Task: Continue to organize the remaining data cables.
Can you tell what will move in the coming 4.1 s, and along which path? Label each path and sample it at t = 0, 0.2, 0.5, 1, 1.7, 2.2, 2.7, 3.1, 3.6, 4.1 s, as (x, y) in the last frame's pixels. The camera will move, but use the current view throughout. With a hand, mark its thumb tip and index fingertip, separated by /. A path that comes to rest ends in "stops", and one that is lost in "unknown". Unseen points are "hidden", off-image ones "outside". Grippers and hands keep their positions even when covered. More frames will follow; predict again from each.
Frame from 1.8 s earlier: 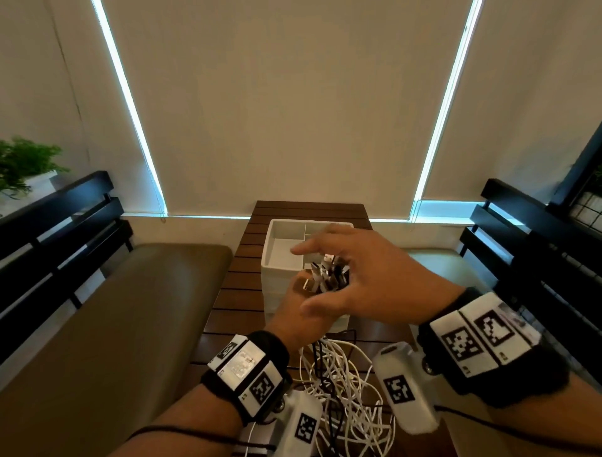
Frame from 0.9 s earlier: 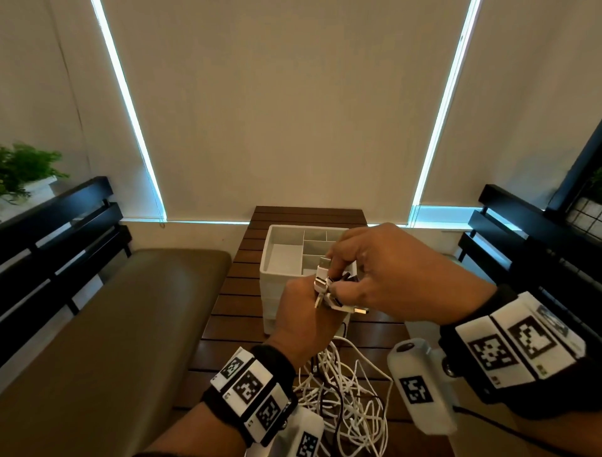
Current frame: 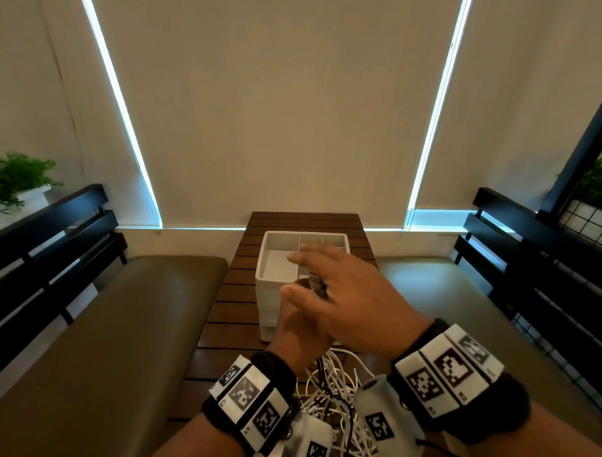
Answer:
bundle of white and black data cables: (327, 365) (327, 362) (319, 355) (323, 358) (322, 352) (322, 351) (328, 358) (318, 338) (295, 299) (297, 306)
left hand: (335, 306)/(335, 277) (341, 304)/(344, 289) (336, 297)/(336, 295) (337, 310)/(342, 302) unknown
right hand: (282, 286)/(281, 253) (302, 268)/(296, 279) (305, 325)/(319, 225) (290, 327)/(296, 241) (327, 293)/(324, 291) (328, 294)/(325, 285) (289, 310)/(281, 253) (302, 300)/(322, 224) (287, 311)/(286, 291) (290, 325)/(291, 308)

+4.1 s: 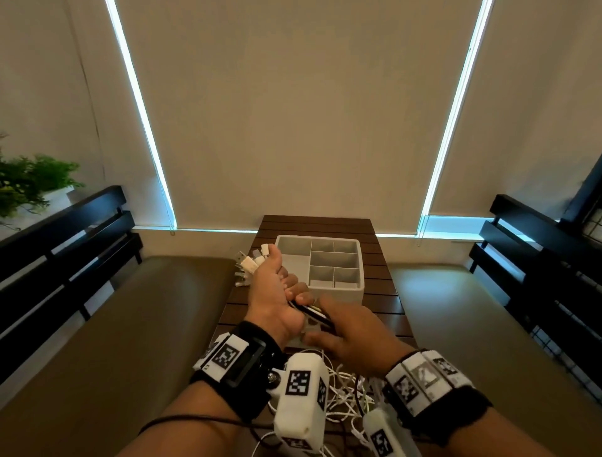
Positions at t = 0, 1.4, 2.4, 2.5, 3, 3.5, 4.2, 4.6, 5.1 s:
bundle of white and black data cables: (309, 312) (315, 345) (319, 351) (318, 353) (322, 360) (318, 360) (326, 340) (322, 348) (336, 309)
left hand: (276, 243)/(282, 273) (319, 276)/(309, 292) (338, 340)/(340, 334) (335, 343)/(338, 332) (336, 337)/(347, 322) (353, 313)/(354, 321) (335, 284)/(333, 306) (338, 288)/(340, 312) (343, 291)/(346, 305)
right hand: (302, 330)/(302, 313) (335, 318)/(334, 317) (340, 323)/(326, 299) (341, 328)/(330, 306) (332, 321)/(334, 297) (343, 317)/(341, 298) (317, 338)/(322, 330) (322, 340)/(314, 339) (306, 355)/(298, 327)

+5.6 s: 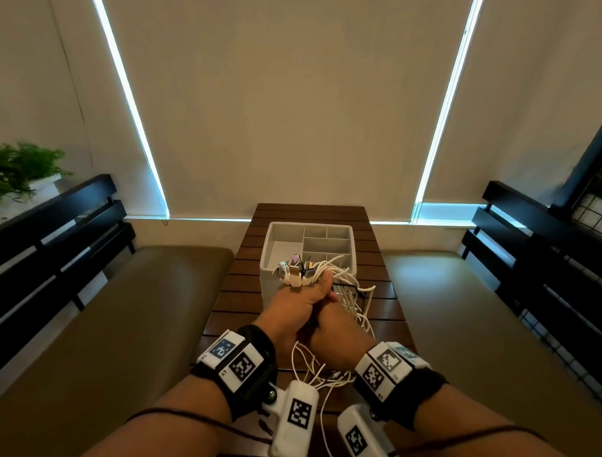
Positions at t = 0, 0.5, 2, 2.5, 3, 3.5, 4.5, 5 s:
bundle of white and black data cables: (329, 281) (304, 315) (319, 307) (321, 315) (326, 313) (312, 298) stops
left hand: (332, 275)/(339, 297) (324, 277)/(328, 284) (320, 251)/(330, 283) (347, 295)/(345, 284) (348, 295)/(350, 284) (327, 263)/(326, 274) (327, 250)/(342, 276) (334, 258)/(350, 272)
right hand: (298, 328)/(294, 307) (320, 308)/(309, 258) (328, 260)/(314, 281) (327, 270)/(313, 279) (332, 265)/(319, 273) (317, 310)/(309, 306) (304, 323)/(303, 324) (299, 331)/(291, 308)

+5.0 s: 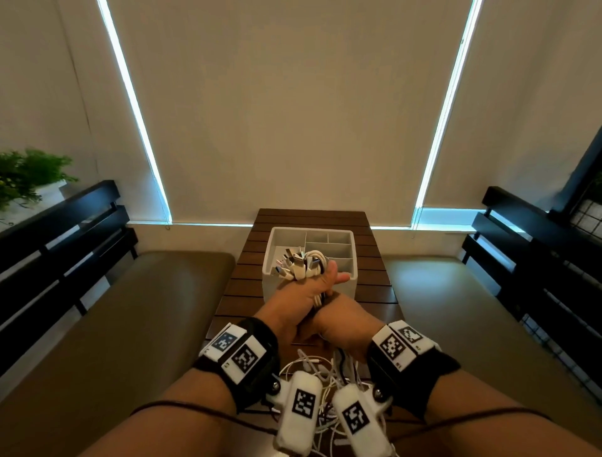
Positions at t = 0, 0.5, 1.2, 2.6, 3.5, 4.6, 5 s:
bundle of white and black data cables: (316, 298) (314, 298) (315, 312) (289, 265) (304, 295) (314, 324) (321, 313)
left hand: (336, 263)/(351, 276) (339, 269)/(348, 286) (336, 281)/(331, 282) (320, 255)/(322, 270) (312, 230)/(305, 257) (333, 264)/(324, 279) (349, 282)/(341, 295)
right hand: (301, 334)/(293, 312) (310, 324)/(303, 321) (310, 240)/(316, 254) (311, 295)/(313, 286) (305, 295)/(301, 324) (337, 322)/(351, 316) (342, 300)/(354, 304)

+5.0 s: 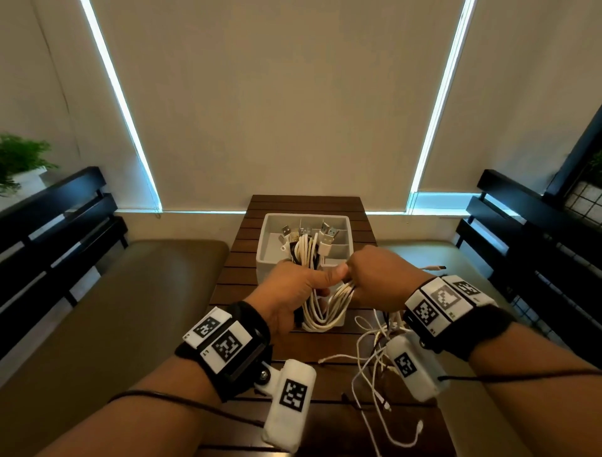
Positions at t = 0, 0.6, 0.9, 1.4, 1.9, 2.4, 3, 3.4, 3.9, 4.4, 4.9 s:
bundle of white and black data cables: (318, 302) (324, 292) (321, 291) (316, 290) (328, 271) (327, 298) (325, 275) (306, 297) (301, 294) (301, 272) (295, 264)
left hand: (347, 270)/(338, 283) (346, 321)/(345, 300) (340, 319)/(337, 305) (341, 301)/(340, 308) (348, 277)/(356, 284) (356, 278)/(356, 291) (359, 283)/(356, 291) (337, 279)/(338, 290) (326, 290)/(333, 299) (323, 284)/(323, 290) (322, 273)/(321, 276)
right hand: (339, 288)/(352, 292) (343, 305)/(338, 286) (335, 291)/(333, 271) (331, 293)/(329, 263) (306, 336)/(295, 311) (312, 334)/(307, 323) (304, 331)/(307, 327) (298, 359)/(303, 332) (319, 312)/(309, 218) (318, 279)/(316, 265) (320, 265)/(336, 271)

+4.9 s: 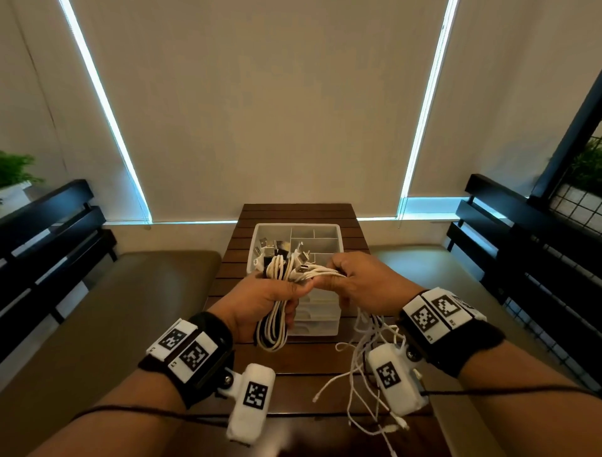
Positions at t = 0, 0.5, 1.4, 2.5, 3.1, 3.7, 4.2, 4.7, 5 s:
bundle of white and black data cables: (284, 277) (287, 274) (294, 307) (310, 292) (308, 293) (300, 282) (303, 287) (306, 269) (306, 271)
left hand: (311, 286)/(310, 289) (315, 281)/(315, 284) (310, 269)/(315, 277) (338, 307)/(336, 284) (329, 281)/(331, 269) (320, 266)/(327, 267) (319, 270)/(322, 271) (330, 272)/(335, 254) (329, 273)/(342, 267)
right hand: (309, 278)/(326, 283) (317, 256)/(326, 289) (321, 266)/(309, 285) (317, 274)/(315, 284) (318, 266)/(313, 258) (303, 290)/(313, 306) (294, 307)/(289, 301) (310, 335)/(297, 315) (308, 335)/(300, 321)

